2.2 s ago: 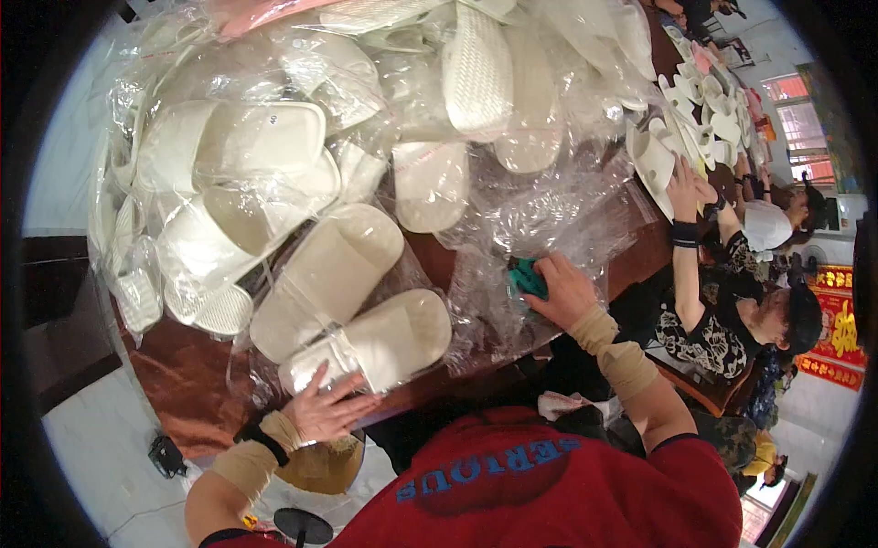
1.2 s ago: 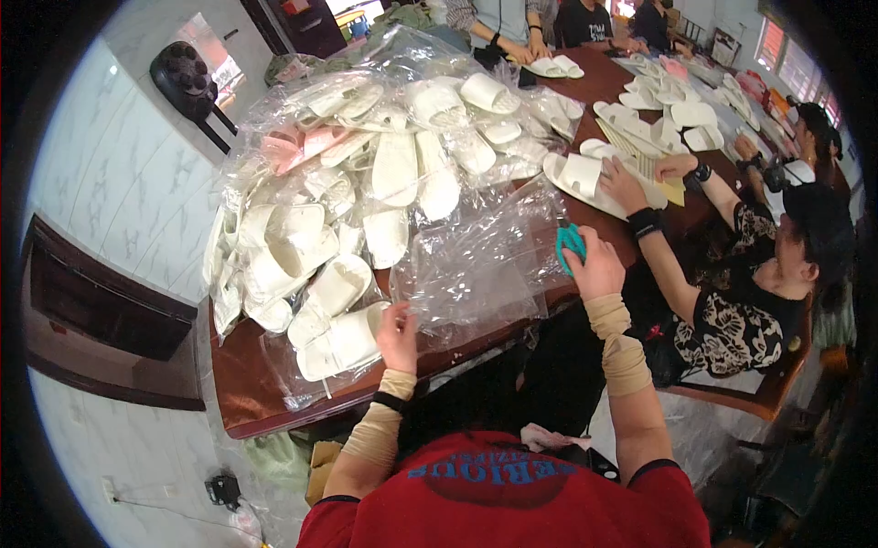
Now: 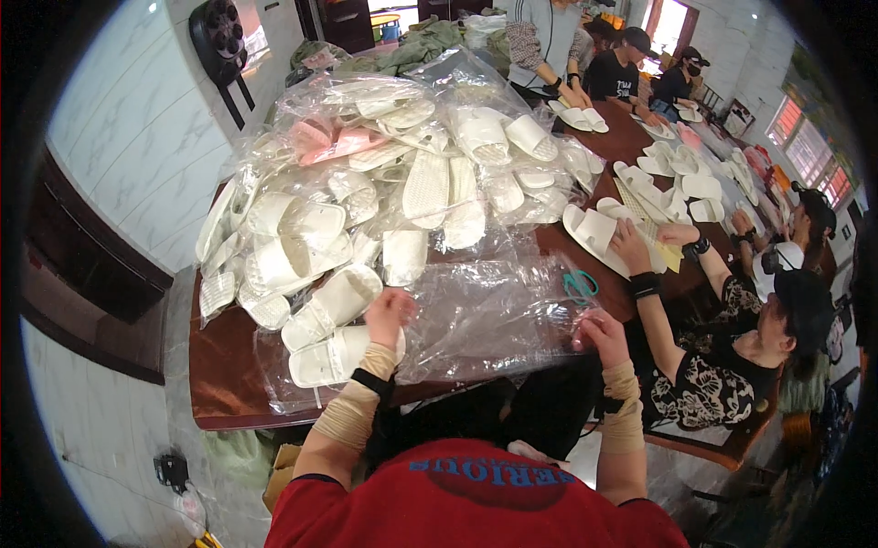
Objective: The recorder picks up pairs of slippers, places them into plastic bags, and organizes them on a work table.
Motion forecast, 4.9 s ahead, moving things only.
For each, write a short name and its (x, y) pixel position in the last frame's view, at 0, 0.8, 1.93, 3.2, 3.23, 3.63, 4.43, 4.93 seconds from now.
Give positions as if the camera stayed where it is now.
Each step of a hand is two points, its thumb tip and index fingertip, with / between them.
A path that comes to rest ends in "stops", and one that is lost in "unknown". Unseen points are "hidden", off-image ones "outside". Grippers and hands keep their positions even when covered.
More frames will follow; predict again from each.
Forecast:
empty clear plastic bags: (491, 315) (466, 312) (468, 313) (508, 286) (508, 292) (480, 309) (483, 315) (478, 305)
left hand: (401, 294)/(400, 291) (367, 282)/(366, 277) (412, 325)/(403, 293) (443, 337)/(426, 299) (444, 337)/(427, 299) (389, 321)/(384, 299) (436, 335)/(429, 307) (437, 367)/(447, 344)
right hand: (588, 319)/(581, 318) (487, 322)/(492, 289) (492, 324)/(503, 290) (620, 235)/(608, 225) (611, 244)/(599, 235) (574, 278)/(570, 278) (490, 318)/(488, 295) (545, 341)/(541, 332)

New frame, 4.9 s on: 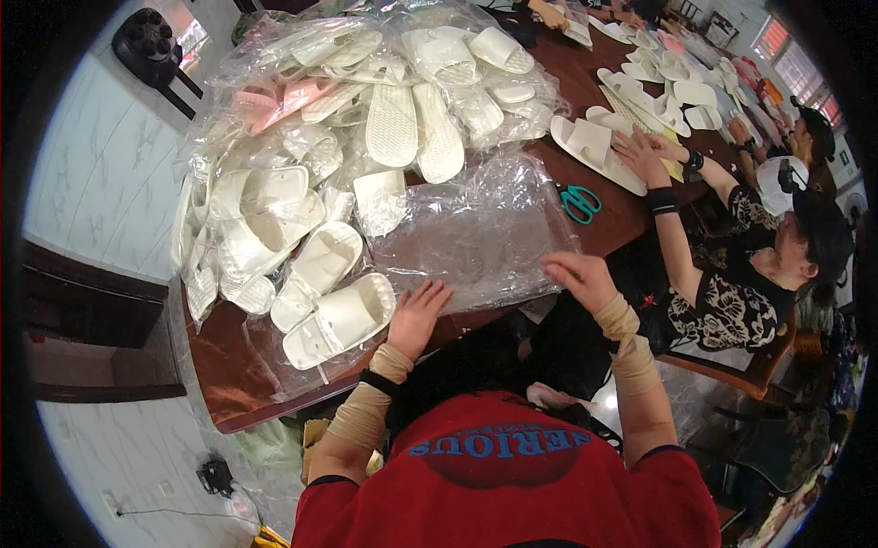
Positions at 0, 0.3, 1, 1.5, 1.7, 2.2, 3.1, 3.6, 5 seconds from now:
empty clear plastic bags: (473, 240) (471, 220) (508, 226) (480, 222) (477, 237) (469, 236) (482, 239) stops
pair of white slippers: (329, 299) (329, 299) (329, 299) (329, 299) (329, 299) (329, 299) (329, 299) (329, 299) (450, 245)
clear plastic slipper bag: (318, 315) (318, 315) (318, 315) (318, 315) (318, 315) (318, 315) (318, 315) (318, 315) (465, 243)
left hand: (440, 315)/(447, 287) (401, 264)/(405, 255) (458, 308)/(458, 280) (444, 308)/(437, 286) (342, 284)/(382, 256) (316, 271)/(350, 247) (449, 272)/(433, 237) (446, 272)/(428, 238) (397, 245)/(419, 225)
right hand: (554, 272)/(548, 262) (529, 279)/(527, 270) (692, 216)/(699, 190) (528, 295)/(524, 253) (452, 338)/(453, 306) (555, 193)/(574, 179) (459, 250)/(445, 218) (493, 288)/(476, 255) (487, 285)/(479, 251)

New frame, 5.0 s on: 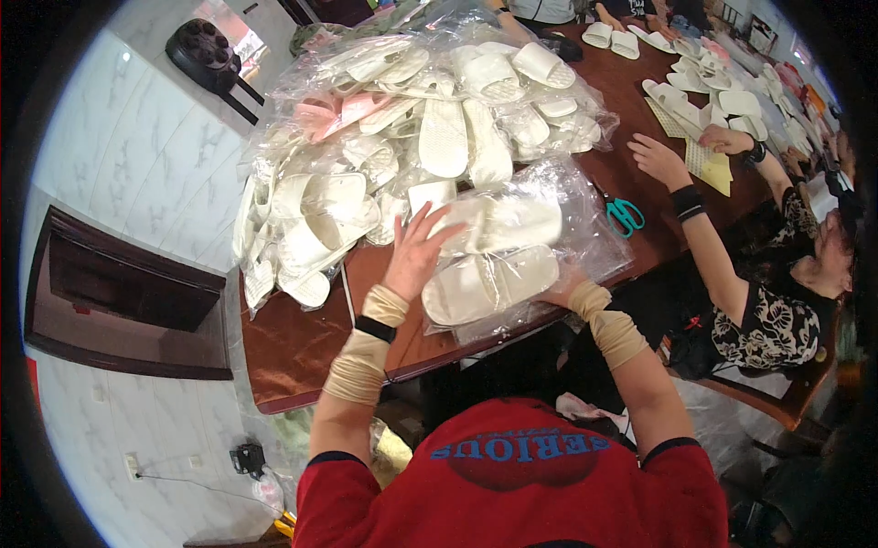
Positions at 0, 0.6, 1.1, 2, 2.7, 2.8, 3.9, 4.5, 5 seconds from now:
pair of white slippers: (491, 255) (500, 256) (510, 253) (457, 270) (486, 258) (491, 266) (572, 193) stops
clear plastic slipper bag: (505, 252) (512, 253) (512, 253) (449, 271) (442, 281) (448, 270) (448, 270) hidden hidden
pair of white slippers: (514, 71) (514, 71) (514, 71) (514, 71) (514, 71) (514, 71) (489, 72) (404, 278) (413, 282)
clear plastic slipper bag: (519, 74) (519, 74) (519, 74) (519, 74) (519, 74) (519, 74) (501, 71) (394, 269) (445, 273)
left hand: (438, 251)/(458, 233) (449, 279)/(439, 257) (426, 272)/(416, 257) (400, 291)/(393, 270) (398, 298)/(389, 276) (399, 297)/(391, 275) (402, 294)/(393, 274) (414, 290)/(398, 268) (382, 293)/(386, 266)
right hand: (530, 297)/(524, 263) (611, 234)/(608, 228) (565, 239)/(568, 234) (508, 260)/(518, 248) (569, 233)/(573, 220) (561, 241)/(568, 229) (513, 76)/(518, 72) (422, 207)/(419, 208) (511, 252)/(503, 251)

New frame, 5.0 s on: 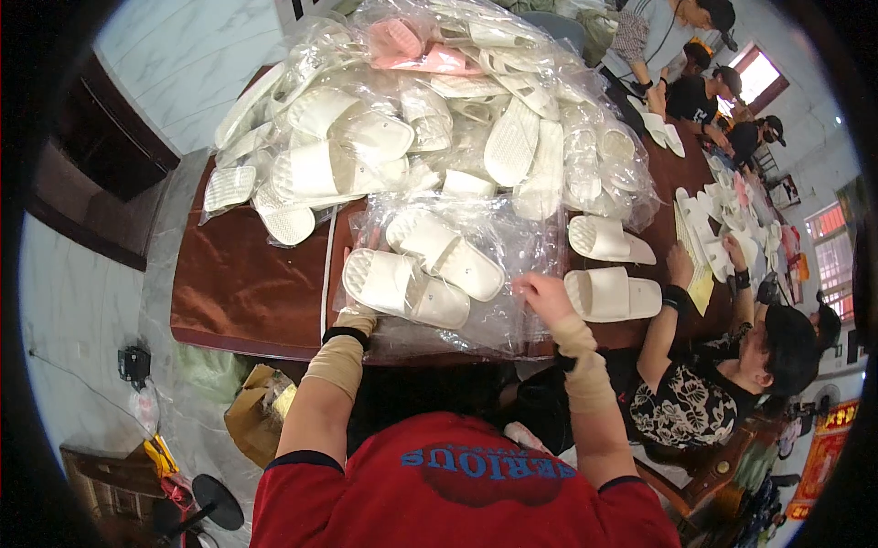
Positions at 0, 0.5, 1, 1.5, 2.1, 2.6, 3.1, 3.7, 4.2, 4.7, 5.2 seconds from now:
pair of white slippers: (425, 271) (425, 271) (421, 274) (448, 274) (449, 276) (449, 288) (634, 236) (605, 277) (610, 270) stops
clear plastic slipper bag: (442, 271) (444, 279) (444, 274) (456, 283) (448, 276) (456, 271) (454, 271) (454, 271) (454, 271) hidden hidden
pair of white slippers: (604, 162) (604, 162) (604, 162) (604, 162) (604, 162) (604, 162) (604, 162) (604, 162) (619, 154) (558, 267) (441, 271)
clear plastic slipper bag: (609, 167) (609, 167) (609, 167) (609, 167) (609, 167) (609, 167) (609, 167) (609, 167) (625, 154) (584, 240) (471, 272)
left hand: (371, 264)/(382, 236) (400, 275)/(392, 242) (383, 263)/(384, 234) (393, 272)/(387, 244) (352, 301)/(346, 264) (384, 284)/(382, 253) (387, 281)/(386, 251) unknown
right hand: (522, 284)/(514, 279) (481, 288)/(483, 265) (461, 284)/(467, 278) (492, 290)/(484, 274) (492, 286)/(495, 251) (482, 286)/(479, 252) (662, 272)/(675, 243) (630, 255)/(640, 236) (675, 133)/(673, 129) (733, 138)/(711, 132) (594, 267)/(595, 254)

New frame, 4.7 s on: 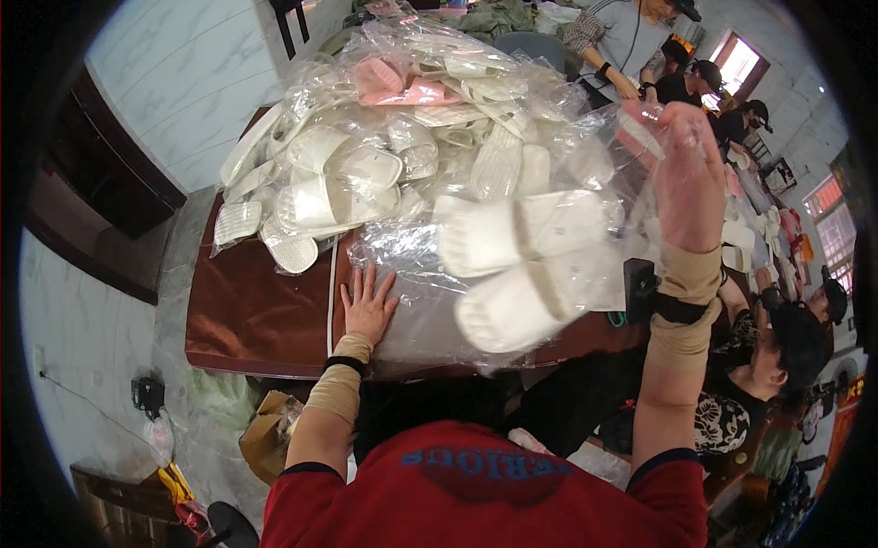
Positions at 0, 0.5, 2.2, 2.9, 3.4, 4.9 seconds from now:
pair of white slippers: (532, 267) (437, 288) (439, 305) (422, 300) (470, 289) (451, 287)
clear plastic slipper bag: (556, 240) (466, 289) (453, 307) (444, 298) (459, 293) (443, 299)
left hand: (396, 301)/(391, 273) (391, 310)/(387, 279) (370, 340)/(369, 334) (376, 287)/(365, 261) (372, 280)/(361, 261) (384, 295)/(376, 267)
right hand: (684, 117)/(661, 116) (584, 272)/(585, 259) (480, 308)/(475, 297) (456, 295)/(454, 279) (506, 294)/(504, 280) (513, 285)/(512, 274)

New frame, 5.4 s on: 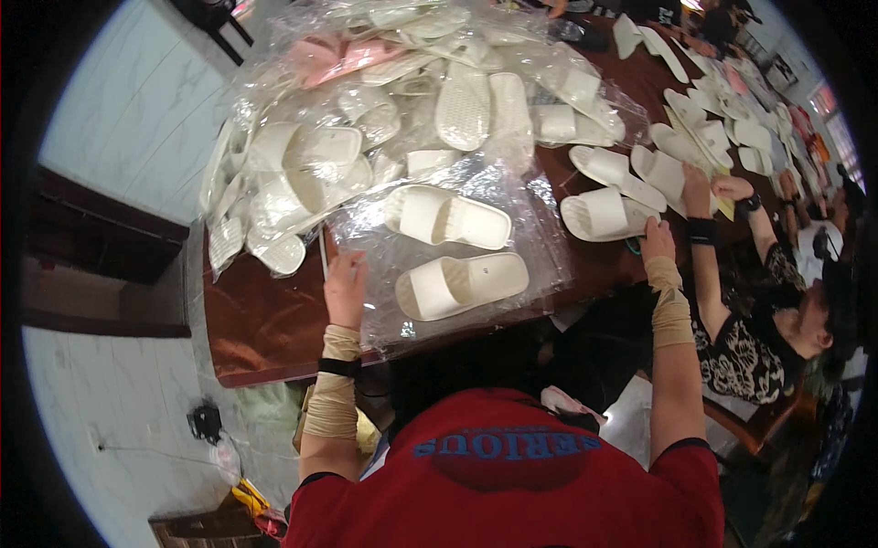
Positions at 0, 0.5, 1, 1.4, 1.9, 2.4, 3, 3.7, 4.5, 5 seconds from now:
green-handled scissors: (635, 245) (631, 242) (592, 264) (563, 260) (512, 240) (502, 236) (565, 249) stops
pair of white slippers: (456, 251) (456, 251) (456, 251) (456, 251) (456, 251) (456, 251) (456, 251) (456, 251) (441, 234) (512, 158)
left hand: (364, 267)/(361, 255) (463, 264)/(449, 258) (446, 246)/(445, 243) (454, 248)/(449, 246) (457, 255)/(456, 251) (421, 250)/(426, 248) (189, 446)/(190, 439) (297, 370)/(280, 361) (385, 255)/(375, 225) (386, 279)/(378, 247)
right hand: (643, 237)/(650, 226) (639, 245)/(641, 223) (595, 276)/(598, 243) (561, 276)/(558, 241) (520, 252)/(518, 220) (512, 241)/(511, 207) (572, 249)/(563, 218) (468, 284)/(473, 275) (467, 253)/(456, 249) (536, 191)/(535, 175)

